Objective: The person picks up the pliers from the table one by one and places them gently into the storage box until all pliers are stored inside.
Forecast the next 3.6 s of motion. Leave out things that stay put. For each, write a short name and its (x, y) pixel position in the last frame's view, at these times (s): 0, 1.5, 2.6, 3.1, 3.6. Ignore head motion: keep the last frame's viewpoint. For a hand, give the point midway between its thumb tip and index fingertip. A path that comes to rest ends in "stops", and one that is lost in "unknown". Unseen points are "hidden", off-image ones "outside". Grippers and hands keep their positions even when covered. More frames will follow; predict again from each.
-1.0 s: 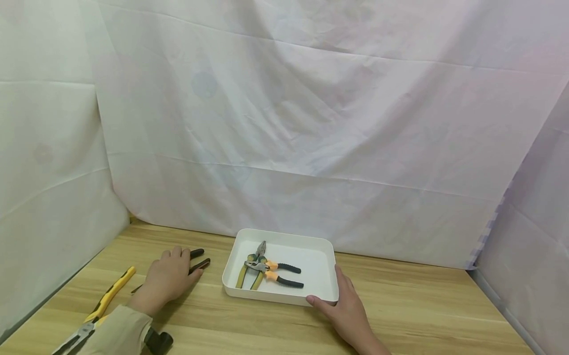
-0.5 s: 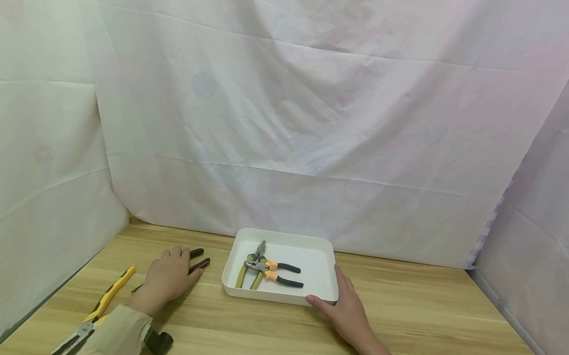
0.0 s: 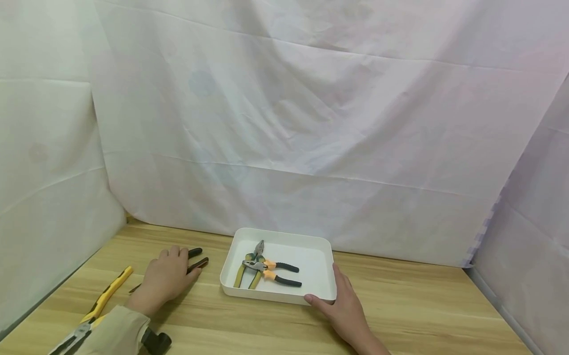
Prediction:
black and red needle-nose pliers: (188, 262) (189, 262) (190, 260) (204, 249) (223, 233)
left hand: (190, 265) (190, 264) (194, 263) (214, 251) (237, 233)

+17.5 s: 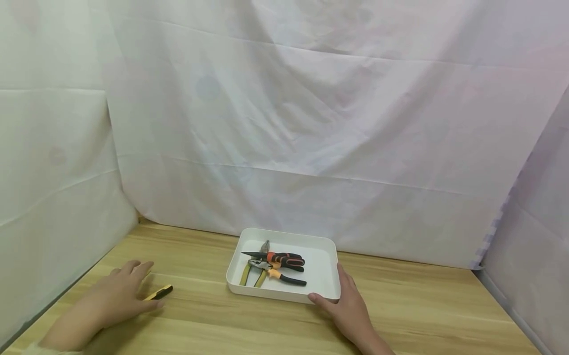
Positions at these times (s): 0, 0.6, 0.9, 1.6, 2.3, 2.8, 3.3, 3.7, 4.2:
large yellow and black pliers: (147, 297) (147, 297) (142, 288) (148, 284) (147, 288) (138, 305) (147, 305) (169, 282) (199, 250)
left hand: (157, 285) (147, 285) (149, 286) (156, 283) (155, 285) (166, 279) (178, 262) (192, 238) (215, 211)

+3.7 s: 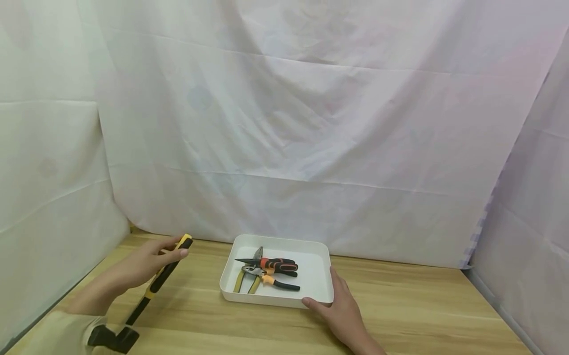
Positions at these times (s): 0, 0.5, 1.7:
large yellow and black pliers: (160, 279) (188, 251) hidden
left hand: (185, 245) (207, 217) unknown

